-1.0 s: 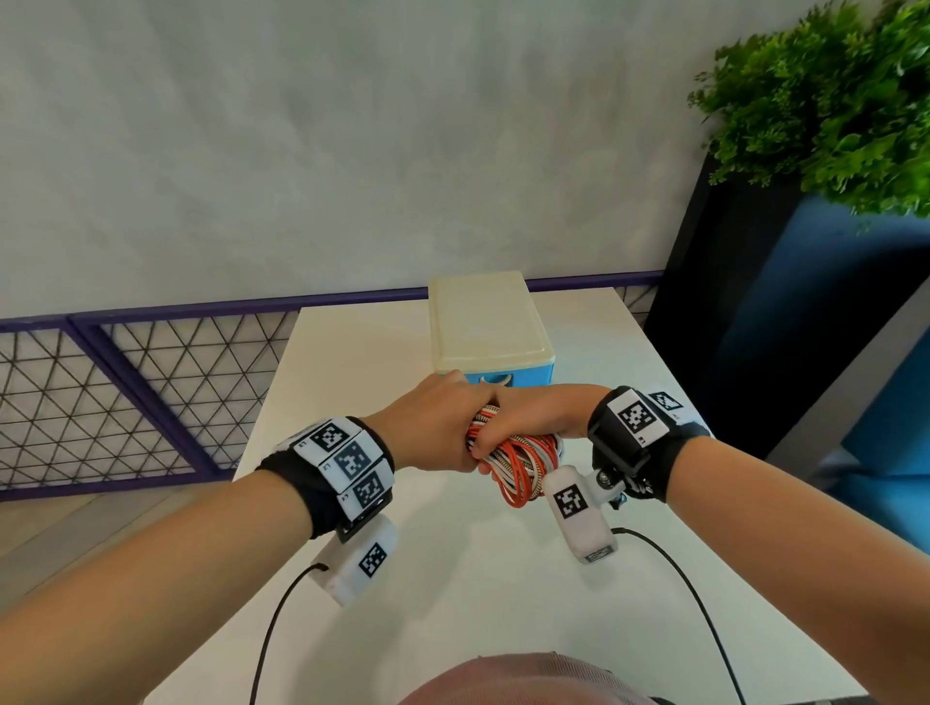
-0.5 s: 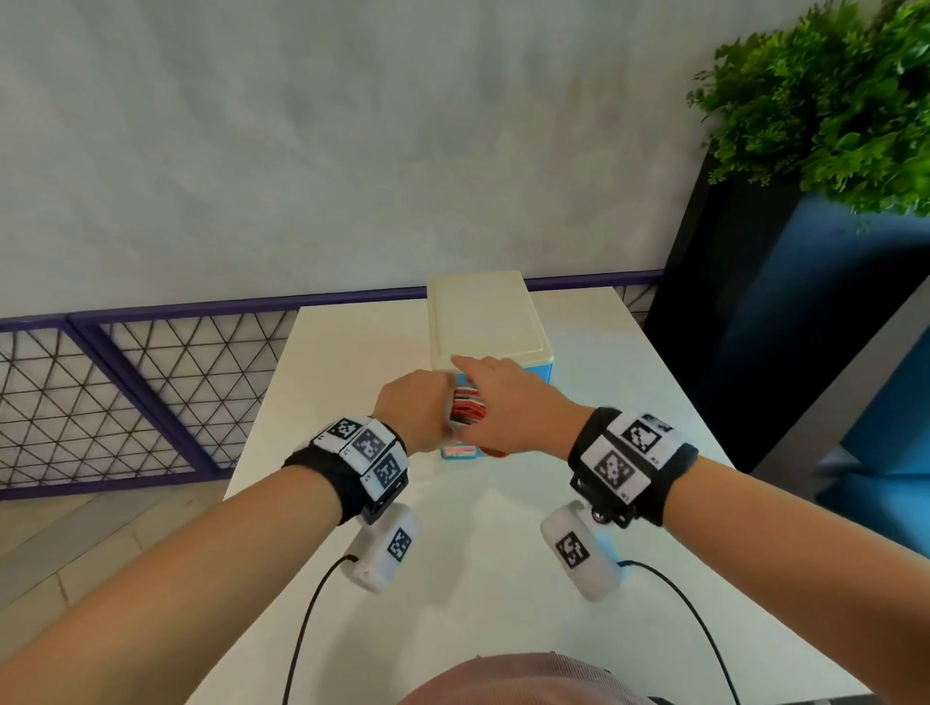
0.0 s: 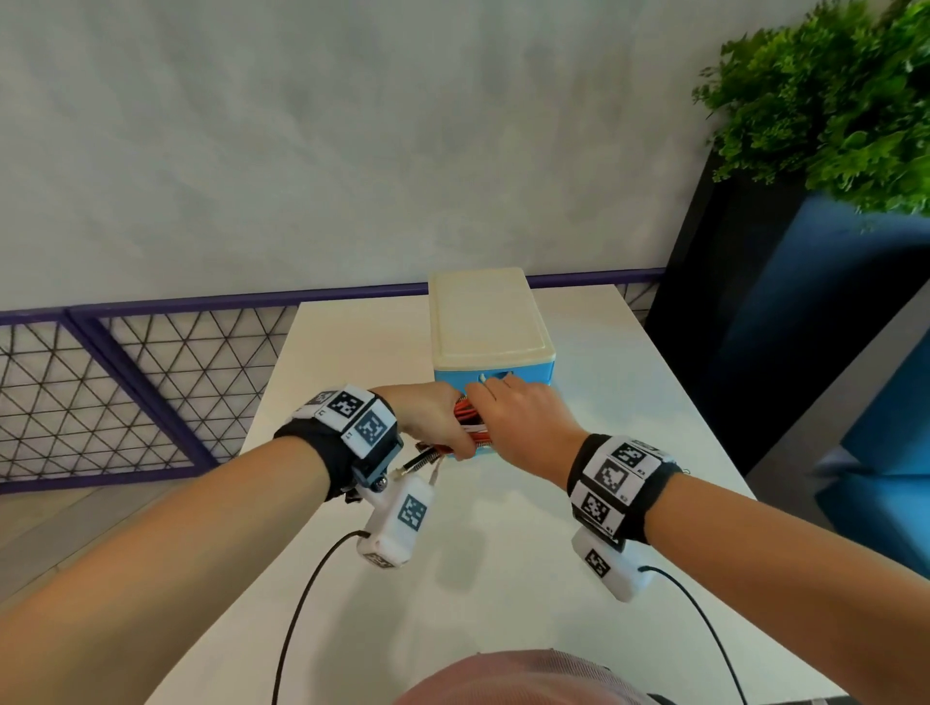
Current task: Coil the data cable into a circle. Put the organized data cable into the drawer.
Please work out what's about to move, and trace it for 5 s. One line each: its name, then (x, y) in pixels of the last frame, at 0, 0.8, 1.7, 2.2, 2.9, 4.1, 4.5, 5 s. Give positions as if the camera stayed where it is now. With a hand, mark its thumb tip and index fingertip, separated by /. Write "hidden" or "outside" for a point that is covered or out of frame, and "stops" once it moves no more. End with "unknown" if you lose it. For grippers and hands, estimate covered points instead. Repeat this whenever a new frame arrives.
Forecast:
coiled bundle of orange, white and black cables: (468, 417) (494, 405) (533, 387) (496, 389) (508, 387) (492, 406) (488, 407) (487, 395)
blue plastic drawer: (501, 376) (501, 376) (504, 425) (485, 430) (485, 430) (485, 430) (485, 430) (487, 437)
left hand: (468, 459)/(467, 446) (450, 359)/(464, 361) (471, 441)/(465, 362) (469, 388)/(490, 362) (482, 383)/(484, 379) (466, 385)/(487, 366) (470, 386)/(486, 370) (484, 435)/(470, 352)
right hand: (502, 436)/(489, 409) (523, 414)/(510, 396) (574, 395)/(582, 395) (523, 401)/(535, 400) (504, 399)/(529, 376) (477, 421)/(462, 393) (500, 427)/(470, 404) (498, 420)/(471, 401)

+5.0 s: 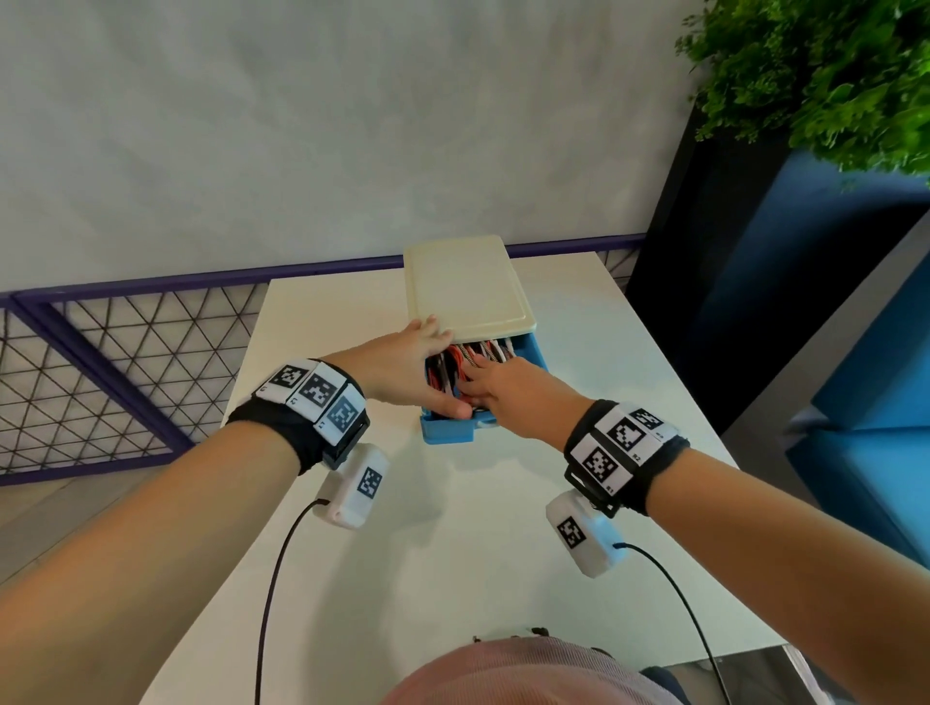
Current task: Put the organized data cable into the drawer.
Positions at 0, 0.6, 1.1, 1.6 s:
blue plastic drawer: (468, 417) (474, 417) (488, 406) (483, 389)
left hand: (466, 412)/(449, 326) (450, 430)/(456, 329) (453, 431)/(453, 330) (449, 411)/(448, 341)
right hand: (480, 396)/(452, 378) (475, 396)/(470, 387) (483, 334)/(481, 303) (485, 328)/(482, 310)

